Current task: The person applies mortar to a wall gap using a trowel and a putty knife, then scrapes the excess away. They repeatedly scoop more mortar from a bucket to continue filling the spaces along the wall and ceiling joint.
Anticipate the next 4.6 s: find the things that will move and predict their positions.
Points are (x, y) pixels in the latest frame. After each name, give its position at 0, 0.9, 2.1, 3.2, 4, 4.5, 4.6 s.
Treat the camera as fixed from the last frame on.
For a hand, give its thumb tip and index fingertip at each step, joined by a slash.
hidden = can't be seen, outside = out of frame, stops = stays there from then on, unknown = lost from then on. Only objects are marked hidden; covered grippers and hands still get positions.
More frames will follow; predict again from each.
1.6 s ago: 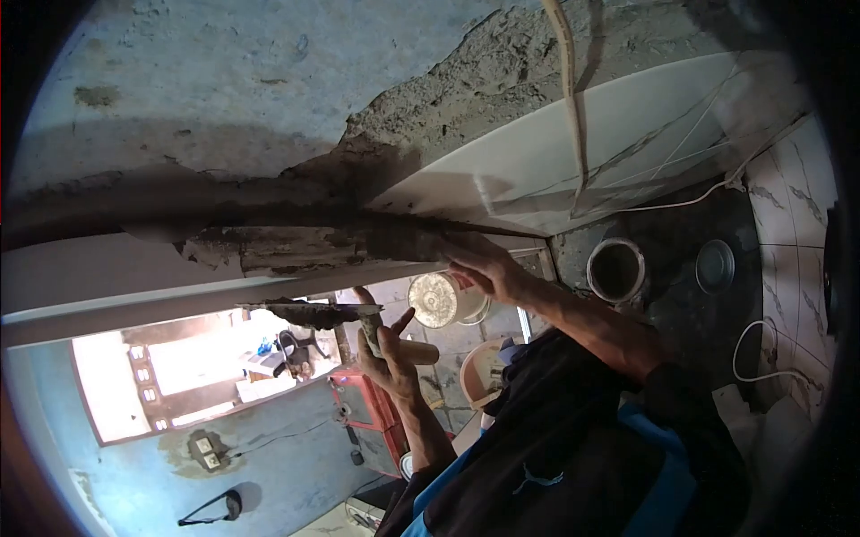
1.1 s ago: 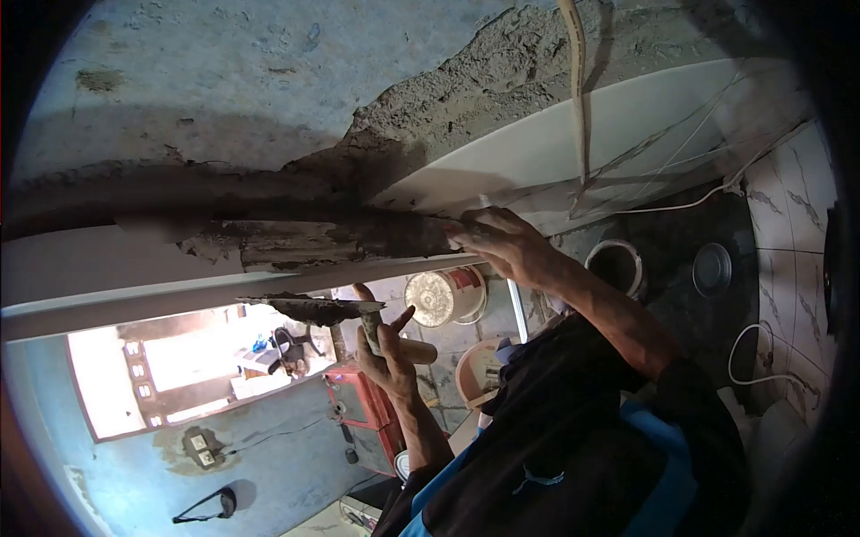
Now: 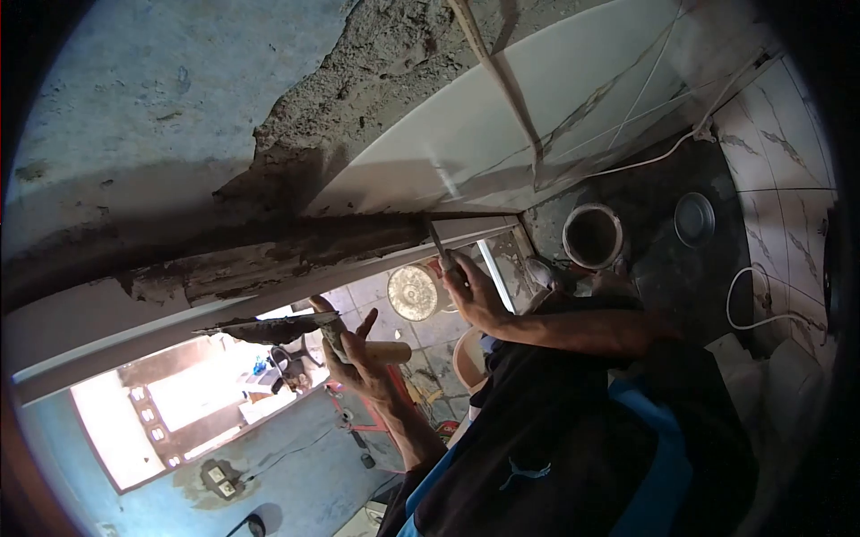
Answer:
pointed trowel with wooden handle: (296, 326) (302, 315) (304, 312) (291, 350) (278, 356) (270, 357) (270, 357)
putty knife with yellow handle: (443, 255) (471, 226) (473, 226) (407, 263) (302, 318) (331, 283) (315, 267)
left hand: (340, 337)/(329, 313) (344, 331)/(355, 326) (341, 330)/(354, 326) (329, 348)/(316, 316) (328, 345)/(304, 332) (311, 355)/(295, 318) (309, 353)/(295, 321)
right hand: (447, 276)/(446, 256) (471, 237)/(480, 225) (473, 218)/(485, 219) (445, 305)/(429, 261) (313, 371)/(301, 298) (370, 313)/(327, 274) (358, 290)/(310, 259)

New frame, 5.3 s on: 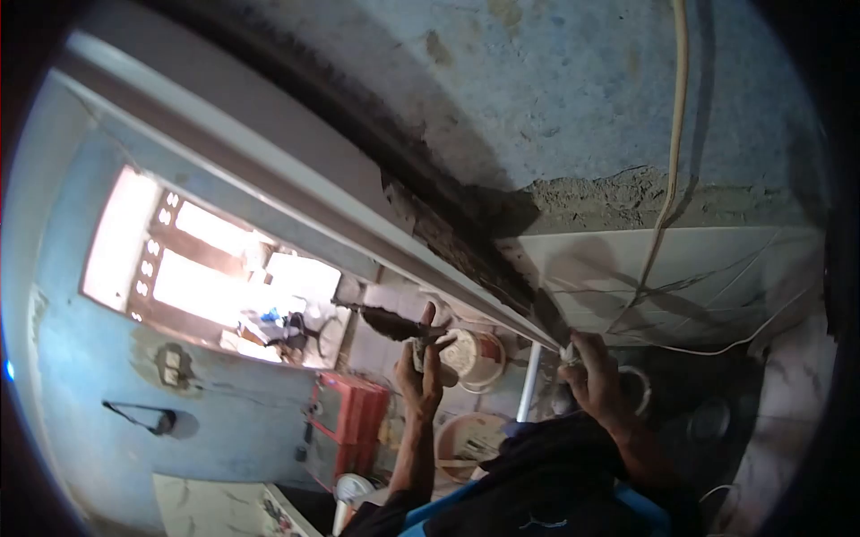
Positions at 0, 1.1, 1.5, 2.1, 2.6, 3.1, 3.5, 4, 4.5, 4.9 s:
pointed trowel with wooden handle: (402, 328) (455, 377) (371, 359) (385, 328) (386, 331) (405, 353) (404, 330) (408, 323) stops
putty knife with yellow handle: (564, 346) (565, 373) (547, 327) (493, 313) (493, 297) (571, 358) (529, 352) (523, 335) (523, 341) (534, 347)
left hand: (428, 347)/(432, 336) (481, 431)/(486, 425) (415, 397)/(429, 372) (420, 374)/(434, 350) (418, 376)/(427, 355) (435, 381)/(442, 354) (436, 356)/(429, 316) (436, 347)/(432, 312) (441, 345)/(449, 338) (441, 348)/(442, 322)
right hand: (564, 363)/(571, 331) (596, 397)/(572, 374) (565, 339)/(536, 329) (519, 350)/(498, 292) (505, 317)/(492, 283) (574, 365)/(565, 356) (521, 360)/(533, 348) (513, 343)/(529, 333) (518, 349)/(526, 336) (532, 361)/(534, 345)

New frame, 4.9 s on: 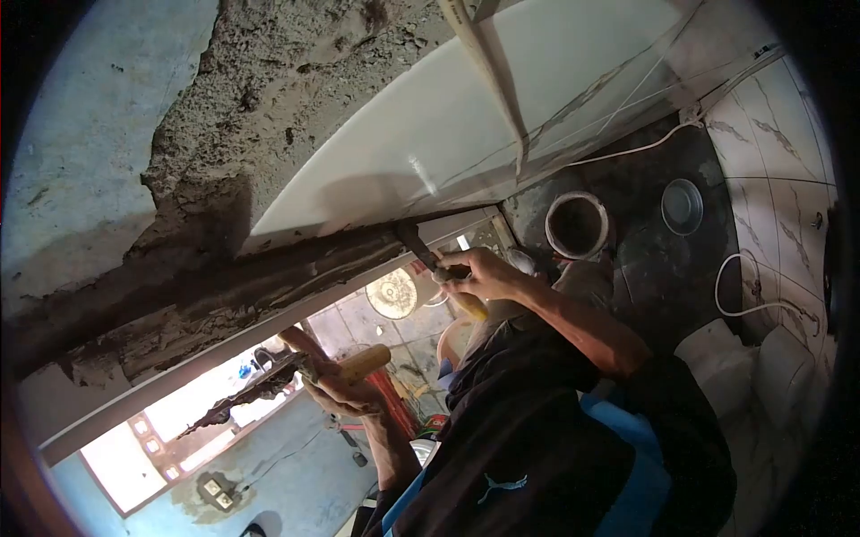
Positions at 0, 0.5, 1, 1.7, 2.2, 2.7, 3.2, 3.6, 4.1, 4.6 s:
putty knife with yellow handle: (438, 271) (448, 254) (442, 249) (447, 229) (455, 226) (443, 223) (433, 224) (430, 225) (426, 229) (457, 229)
left hand: (319, 382)/(304, 347) (316, 382)/(323, 362) (318, 384)/(309, 353) (319, 381)/(322, 365) (319, 379)/(322, 363) (318, 379)/(323, 365) (325, 382)/(310, 363) (330, 380)/(306, 357) (335, 366)/(305, 364) (338, 379)/(312, 365)
right hand: (446, 288)/(438, 267) (459, 271)/(454, 255) (448, 264)/(446, 253) (453, 241)/(451, 227) (464, 238)/(464, 227) (449, 239)/(453, 227) (436, 239)/(445, 225) (433, 236)/(439, 225) (433, 241)/(433, 224) (469, 242)/(464, 223)

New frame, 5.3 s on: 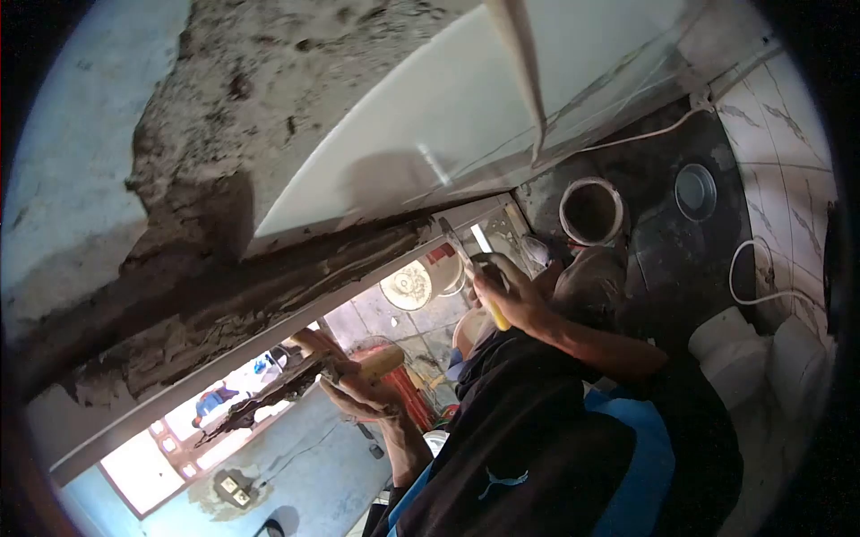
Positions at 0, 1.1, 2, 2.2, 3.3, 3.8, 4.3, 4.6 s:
pointed trowel with wooden handle: (288, 387) (437, 312) (430, 309) (420, 313) (285, 396) (285, 390) (287, 385) (290, 381)
putty knife with yellow handle: (472, 271) (552, 275) (518, 287) (535, 266) (439, 254) (472, 232) (483, 222) (480, 219)
left hand: (357, 385)/(339, 359) (453, 377)/(447, 379) (451, 364)/(439, 371) (442, 371)/(431, 377) (340, 385)/(335, 363) (334, 381)/(330, 357) (339, 379)/(334, 361) (340, 376)/(326, 356)
right hand: (477, 281)/(472, 264) (574, 292)/(548, 282) (551, 314)/(519, 294) (554, 300)/(526, 273) (448, 274)/(440, 251) (474, 244)/(469, 233) (476, 224)/(484, 220) (465, 218)/(482, 211)

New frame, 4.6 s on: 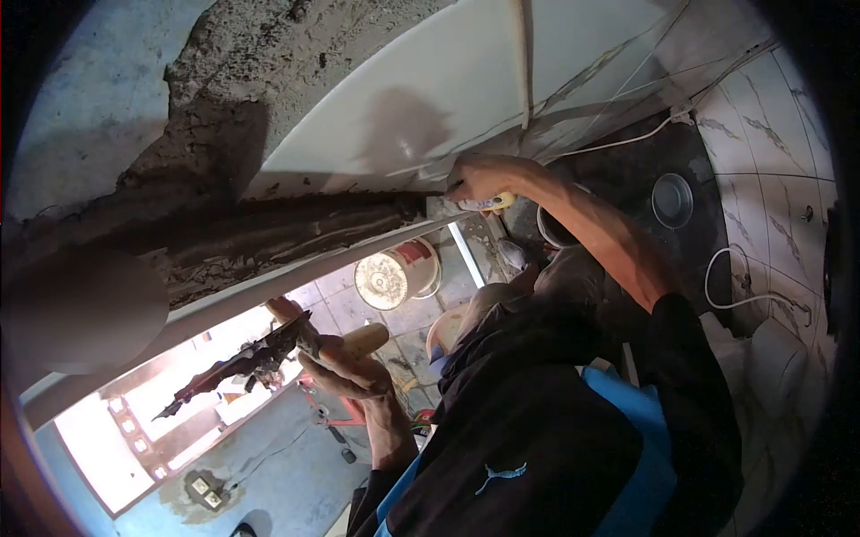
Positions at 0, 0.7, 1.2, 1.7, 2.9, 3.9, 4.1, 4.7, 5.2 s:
pointed trowel with wooden handle: (266, 354) (266, 361) (269, 357) (277, 353) (427, 283) (256, 360) (258, 363) (259, 357) (260, 353)
putty knife with yellow handle: (464, 204) (470, 222) (414, 244) (434, 223) (520, 269) (401, 257) (399, 260) (440, 237) (440, 241)
left hand: (319, 348)/(304, 330) (316, 358)/(275, 323) (317, 352)/(283, 322) (318, 345)/(303, 326) (450, 348)/(443, 343) (315, 371)/(289, 332) (309, 362)/(301, 333) (314, 357)/(310, 330) (314, 353)/(309, 325)
right hand: (450, 201)/(466, 197) (480, 232)/(474, 220) (417, 265)/(413, 235) (447, 243)/(435, 220) (555, 293)/(518, 274) (397, 274)/(402, 244) (396, 278)/(400, 248) (449, 258)/(437, 239) (449, 258)/(440, 236)

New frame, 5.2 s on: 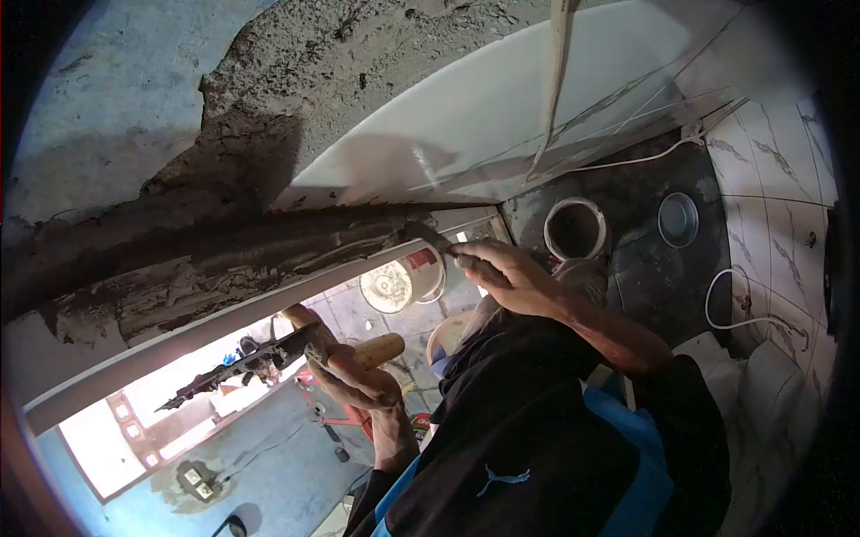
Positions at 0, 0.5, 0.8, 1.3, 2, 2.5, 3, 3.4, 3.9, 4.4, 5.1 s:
pointed trowel with wooden handle: (273, 356) (275, 349) (295, 339) (353, 330) (295, 389) (276, 363) (276, 366) (277, 363) (278, 359) (276, 358) (267, 360)
putty knife with yellow handle: (454, 254) (440, 244) (488, 251) (462, 343) (505, 263) (436, 264) (404, 272) (415, 272) (448, 235) (466, 213) (462, 244)
left hand: (328, 358)/(322, 330) (333, 354)/(333, 333) (342, 354)/(346, 347) (415, 367)/(400, 359) (355, 383)/(330, 345) (330, 372)/(305, 332) (324, 398)/(293, 362) (323, 366)/(289, 333) (327, 363)/(295, 332) (323, 364)/(290, 332) (332, 407)/(316, 382)
right hand: (462, 271)/(454, 249) (450, 260)/(441, 241) (503, 274)/(491, 245) (496, 352)/(451, 355) (498, 267)/(493, 243) (431, 280)/(433, 255) (397, 291)/(402, 259) (413, 291)/(409, 263) (467, 263)/(449, 237) (483, 233)/(446, 216) (464, 256)/(460, 241)

